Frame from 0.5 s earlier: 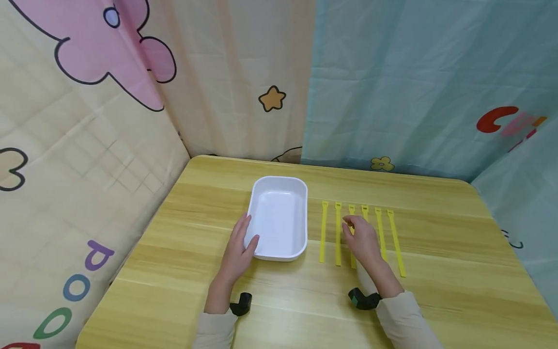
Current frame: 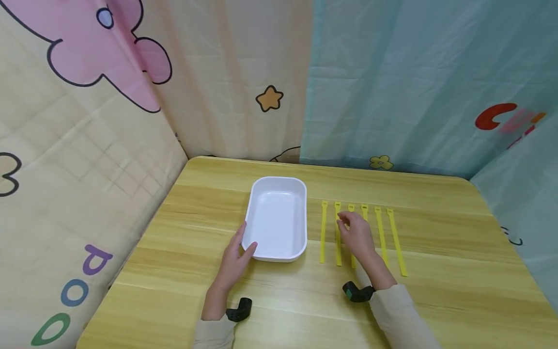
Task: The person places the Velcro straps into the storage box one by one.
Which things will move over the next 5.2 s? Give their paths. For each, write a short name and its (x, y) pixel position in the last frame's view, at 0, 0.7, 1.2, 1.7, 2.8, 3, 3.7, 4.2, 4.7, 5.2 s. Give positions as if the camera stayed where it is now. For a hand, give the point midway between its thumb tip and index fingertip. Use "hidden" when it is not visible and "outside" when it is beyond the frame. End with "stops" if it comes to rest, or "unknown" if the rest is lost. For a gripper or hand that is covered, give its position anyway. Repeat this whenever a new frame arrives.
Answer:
yellow Velcro strap: (323, 232) (323, 232) (323, 231) (323, 232) (320, 231) (320, 230) (325, 225) (322, 221) (322, 212) (324, 207)
right hand: (336, 220) (324, 201) (322, 203) (322, 203) (323, 207) (324, 205) (327, 196) (323, 192) (321, 186) (324, 182)

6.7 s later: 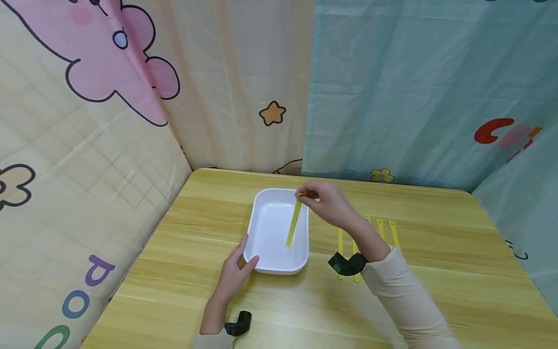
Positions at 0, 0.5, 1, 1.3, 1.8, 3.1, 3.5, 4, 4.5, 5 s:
yellow Velcro strap: (294, 221) (279, 234) (269, 237) (267, 239) (267, 233) (257, 232) stops
right hand: (296, 200) (280, 215) (270, 218) (268, 216) (269, 208) stops

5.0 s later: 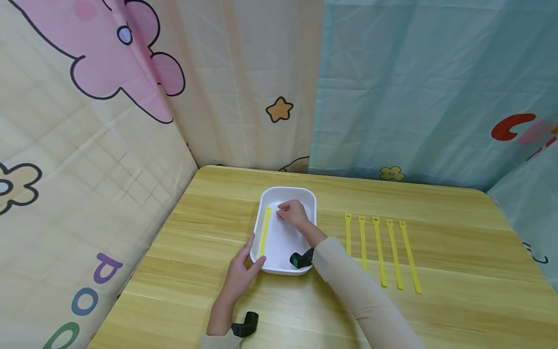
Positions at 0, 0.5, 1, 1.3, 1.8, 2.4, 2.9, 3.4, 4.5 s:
right hand: (275, 211) (270, 208) (270, 204) (274, 200) (289, 197) (305, 195) (320, 197) (328, 201) (347, 210)

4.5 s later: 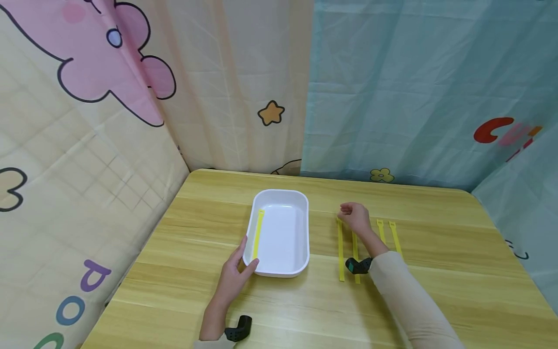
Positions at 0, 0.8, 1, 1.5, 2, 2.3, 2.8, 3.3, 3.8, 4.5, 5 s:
yellow Velcro strap: (341, 248) (341, 248) (339, 246) (335, 245) (336, 244) (333, 244) (332, 245) (335, 242) (327, 238) (324, 229) hidden

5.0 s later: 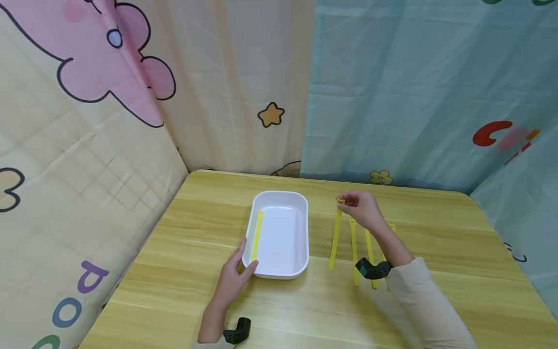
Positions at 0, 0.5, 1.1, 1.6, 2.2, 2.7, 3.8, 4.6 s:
yellow Velcro strap: (336, 236) (336, 228) (331, 223) (322, 218) (309, 220) (297, 227) (278, 239) (268, 243)
right hand: (337, 204) (334, 203) (336, 194) (328, 189) (312, 194) (298, 201) (279, 212) (270, 218)

